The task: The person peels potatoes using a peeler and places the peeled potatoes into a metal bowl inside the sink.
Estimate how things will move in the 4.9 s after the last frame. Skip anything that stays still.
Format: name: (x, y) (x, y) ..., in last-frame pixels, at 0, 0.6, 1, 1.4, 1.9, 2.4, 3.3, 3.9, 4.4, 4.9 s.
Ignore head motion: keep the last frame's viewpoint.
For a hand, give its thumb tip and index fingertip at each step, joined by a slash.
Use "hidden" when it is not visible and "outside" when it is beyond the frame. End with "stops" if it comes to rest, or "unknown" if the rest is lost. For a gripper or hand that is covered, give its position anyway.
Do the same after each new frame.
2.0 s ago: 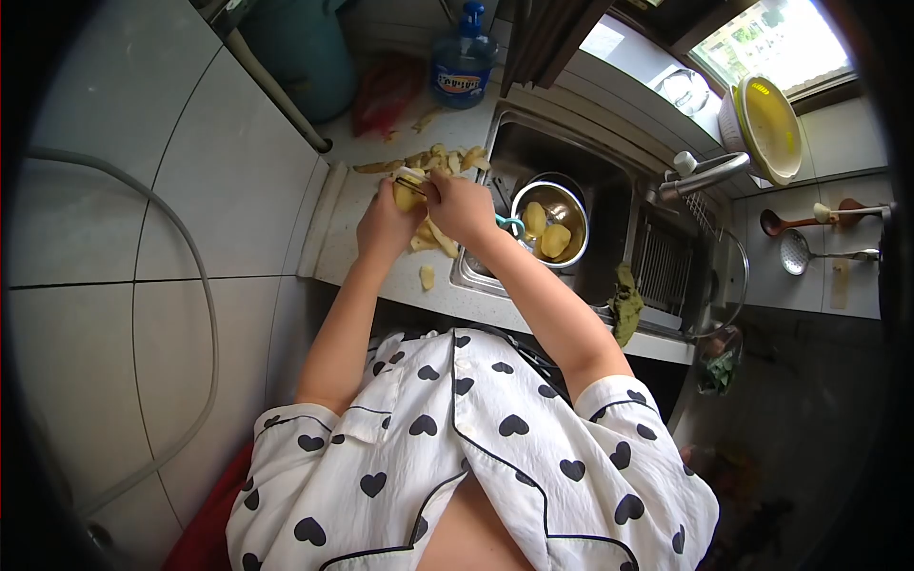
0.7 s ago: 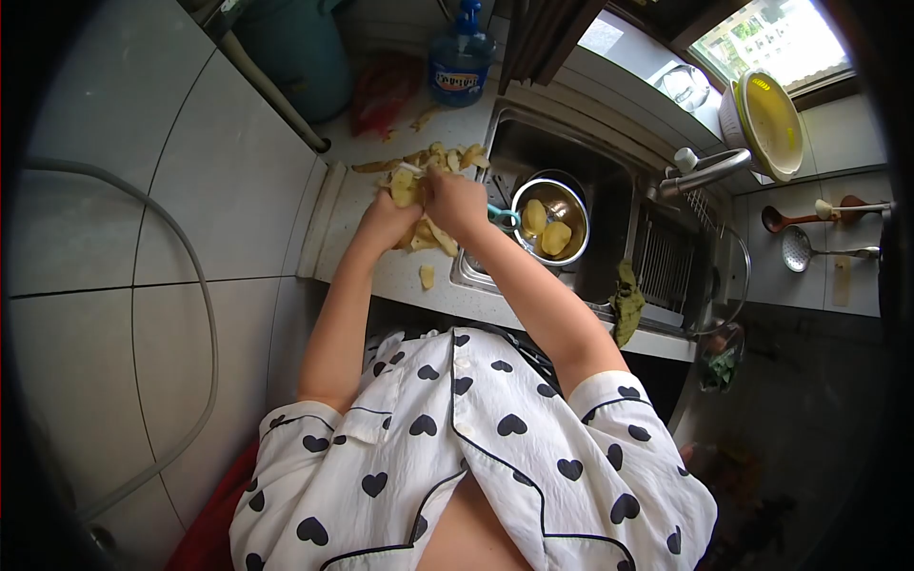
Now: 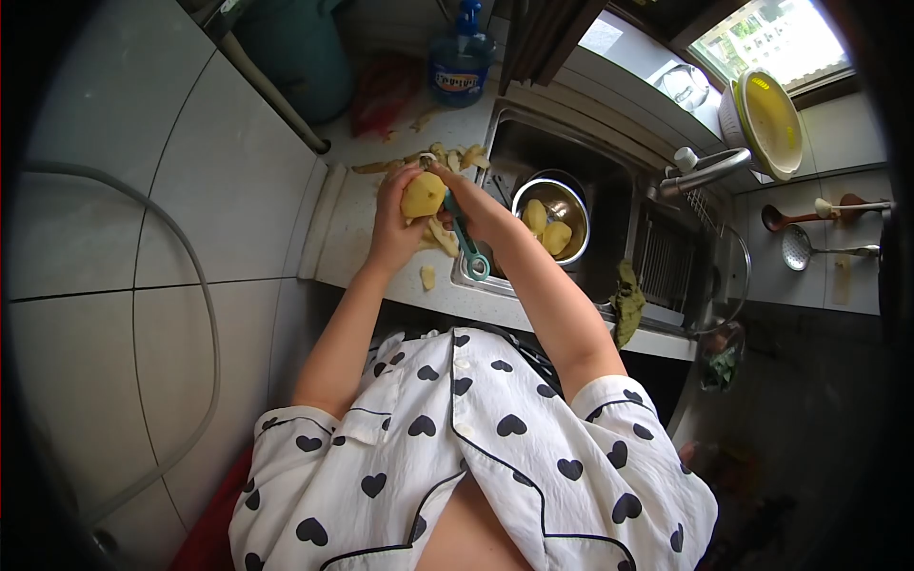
teal and white peeler: (454, 214) (465, 201) (463, 199) (455, 217) (462, 194) (459, 199) (458, 212) (463, 204) (460, 214) (464, 197)
long yellow potato: (421, 196) (404, 193) (401, 192) (416, 190) (413, 219) (408, 222) (410, 219) stops
left hand: (426, 211)/(416, 171) (407, 210)/(393, 169) (405, 209)/(387, 172) (387, 183)/(407, 165) (419, 201)/(425, 186) (422, 211)/(417, 194) (408, 210)/(422, 199) (395, 208)/(413, 202) (391, 202)/(408, 198) (392, 208)/(415, 202)
right hand: (434, 165)/(430, 195) (435, 179)/(447, 189) (443, 178)/(446, 183) (437, 168)/(429, 191) (438, 173)/(442, 182) (425, 194)/(440, 198) (425, 203)/(440, 213) (440, 187)/(445, 188) (426, 205)/(441, 210) (431, 181)/(440, 186)

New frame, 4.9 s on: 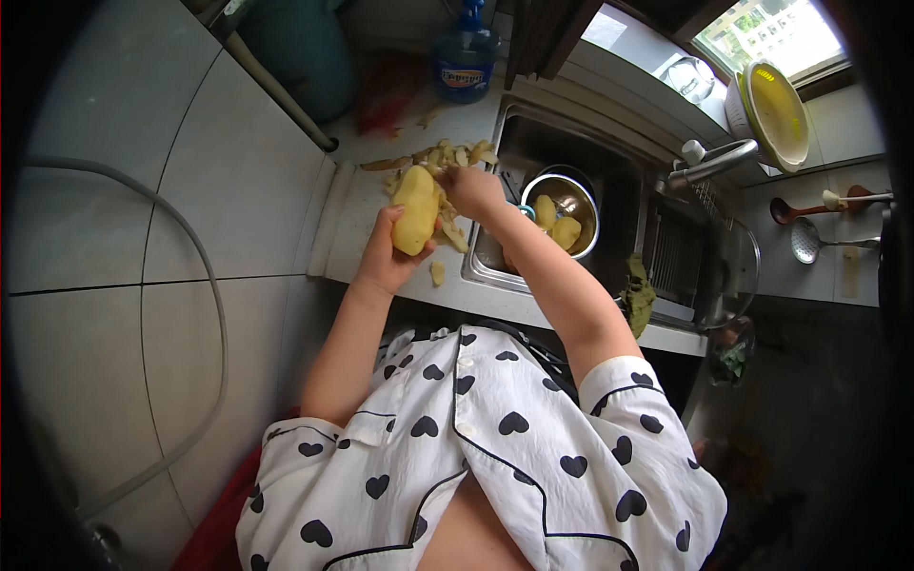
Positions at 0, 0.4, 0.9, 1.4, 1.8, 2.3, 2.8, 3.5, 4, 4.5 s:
teal and white peeler: (473, 193) (467, 212) (474, 202) (465, 206) (463, 200) (465, 191) (471, 186) (468, 191) (468, 197) (478, 198)
left hand: (400, 204)/(424, 198) (408, 192)/(431, 193) (424, 205)/(414, 191) (416, 201)/(428, 194) (433, 202)/(417, 185) (427, 208)/(408, 192) (421, 198)/(423, 193) (420, 200)/(417, 187) (410, 193)/(430, 194) (404, 198)/(429, 199)

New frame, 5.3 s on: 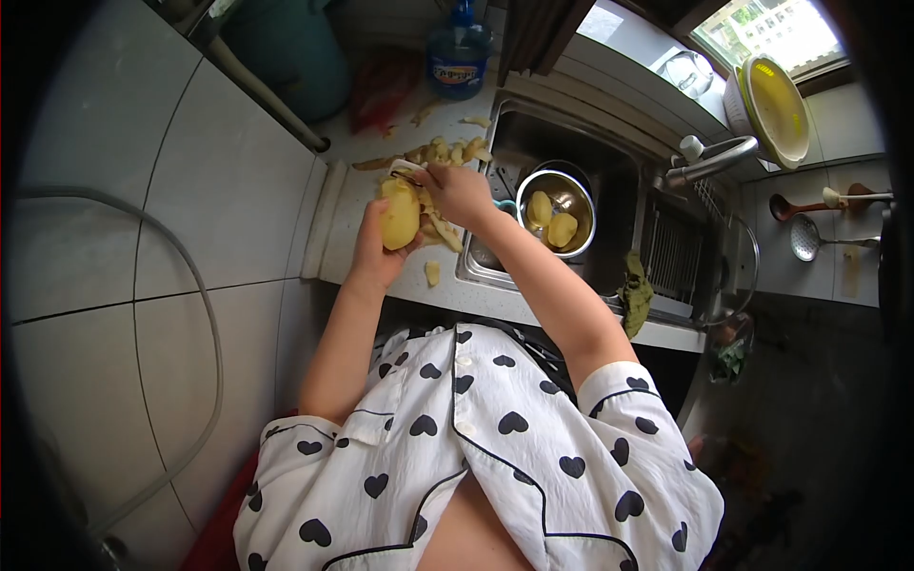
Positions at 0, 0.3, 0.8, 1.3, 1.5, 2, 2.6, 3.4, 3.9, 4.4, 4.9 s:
teal and white peeler: (451, 190) (460, 193) (458, 200) (450, 189) (462, 182) (460, 205) (466, 190) (471, 189) (470, 186) (460, 194) (464, 201)
long yellow potato: (400, 213) (395, 204) (401, 208) (396, 213) (404, 215) (400, 213) (393, 209) (404, 213) (407, 200) (408, 205) (396, 189)
left hand: (386, 198)/(407, 195) (379, 197)/(405, 191) (386, 192)/(407, 192) (381, 195)/(406, 196) (385, 202)/(414, 203) (382, 193)/(415, 193) (374, 198)/(407, 197) (387, 202)/(411, 200) (424, 218)/(401, 188) (415, 215)/(397, 187) (407, 205)/(384, 171)
right hand: (418, 174)/(432, 181) (436, 173)/(444, 183) (424, 193)/(441, 201) (419, 177)/(430, 184) (426, 170)/(436, 175) (430, 183)/(441, 196) (440, 171)/(447, 182) (439, 171)/(447, 178) (445, 168)/(455, 178) (436, 176)/(446, 190) (434, 173)/(444, 187)

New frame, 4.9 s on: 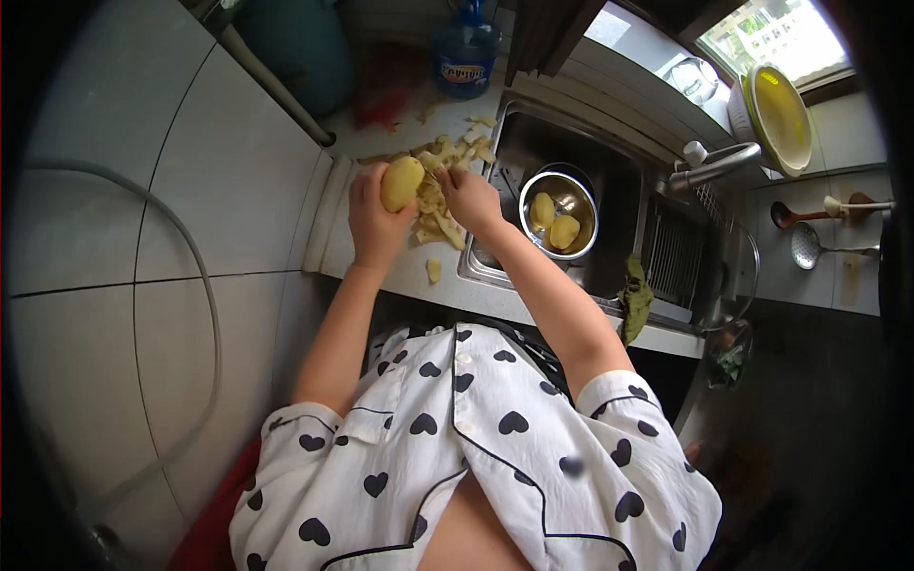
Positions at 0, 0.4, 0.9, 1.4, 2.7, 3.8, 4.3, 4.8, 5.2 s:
teal and white peeler: (468, 198) (455, 195) (454, 201) (459, 189) (450, 206) (454, 208) (482, 226) (575, 256) (564, 261)
long yellow potato: (401, 184) (404, 196) (399, 190) (403, 193) (400, 204) (392, 211) (441, 210) (549, 227) (556, 202)
left hand: (412, 201)/(390, 165) (411, 209)/(392, 177) (410, 201)/(387, 171) (414, 205)/(391, 173) (382, 175)/(407, 177) (368, 194)/(394, 201) (429, 185)/(449, 186) (556, 204)/(560, 213) (541, 224)/(546, 216)
right hand: (440, 170)/(448, 184) (431, 170)/(441, 186) (431, 176)/(441, 186) (431, 169)/(441, 181) (422, 196)/(436, 202) (430, 189)/(442, 195) (466, 192)/(471, 204) (574, 225)/(568, 228) (564, 231)/(559, 234)

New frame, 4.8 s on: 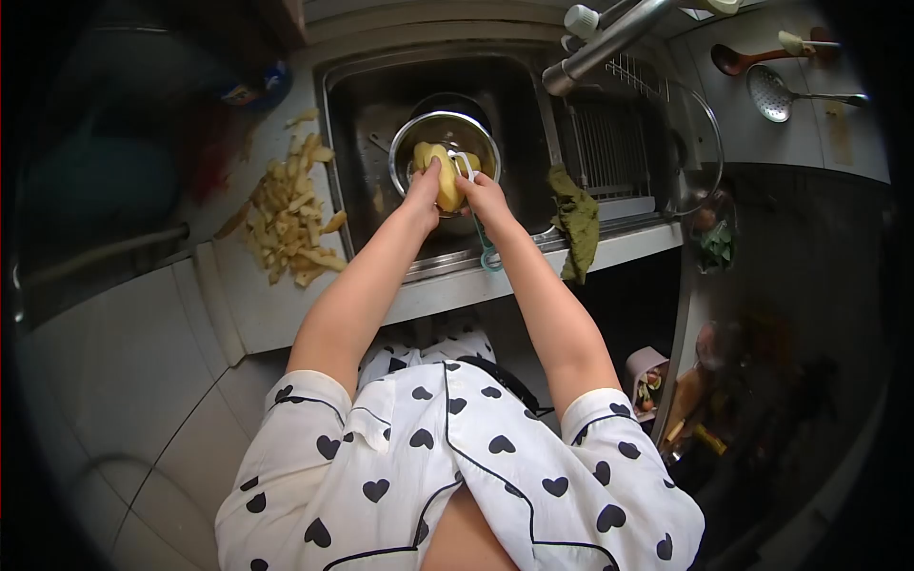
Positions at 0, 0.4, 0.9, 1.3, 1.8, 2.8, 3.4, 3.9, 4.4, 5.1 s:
teal and white peeler: (476, 210) (470, 216) (445, 229) (436, 219) (428, 201) (292, 265) (274, 256) (296, 231) (277, 279) (271, 281)
long yellow potato: (444, 177) (437, 145) stops
large brownish potato: (414, 216) (414, 216) (414, 216) (414, 213) (394, 198) (253, 270) (250, 299) (243, 292) stops
left hand: (431, 158)/(443, 162) (423, 189)/(427, 175) (407, 214)/(409, 209) (412, 205)/(415, 208) (409, 193)/(400, 196) (215, 262)/(254, 240) (219, 291)/(246, 272) (208, 289)/(246, 260) (203, 283)/(237, 262) (203, 284)/(239, 266)
right hand: (457, 177)/(454, 180) (455, 182)/(452, 186) (419, 214)/(423, 219) (415, 201)/(416, 206) (403, 182)/(404, 190) (252, 276)/(279, 264) (234, 269)/(255, 260) (269, 237)/(270, 222) (244, 296)/(262, 282) (236, 301)/(254, 286)

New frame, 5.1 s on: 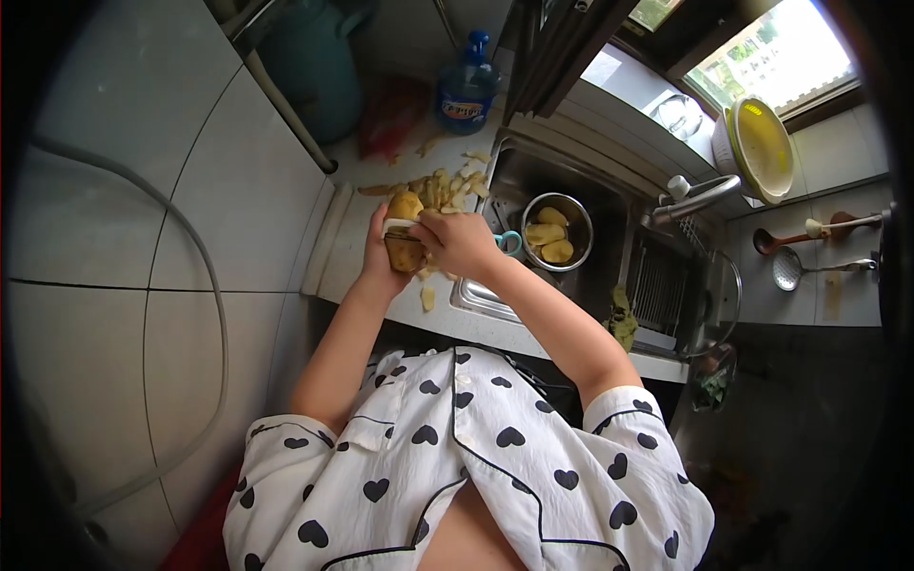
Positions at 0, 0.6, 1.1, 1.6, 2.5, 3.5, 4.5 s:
teal and white peeler: (453, 236) (433, 225) (475, 217) (454, 221) (456, 245) (466, 226) (460, 237)
large brownish potato: (404, 231) (389, 242) (401, 229) (402, 235) (407, 231) (410, 238) (411, 229)
left hand: (380, 204)/(416, 214) (365, 215)/(399, 223) (378, 202)/(416, 214) (382, 212)/(419, 221) (388, 201)/(418, 206) (390, 208)/(424, 224) (390, 199)/(417, 206)
right hand: (416, 230)/(431, 231) (400, 214)/(411, 217) (449, 191)/(459, 205) (425, 200)/(436, 209) (419, 242)/(432, 244) (436, 213)/(438, 209) (425, 230)/(440, 233)

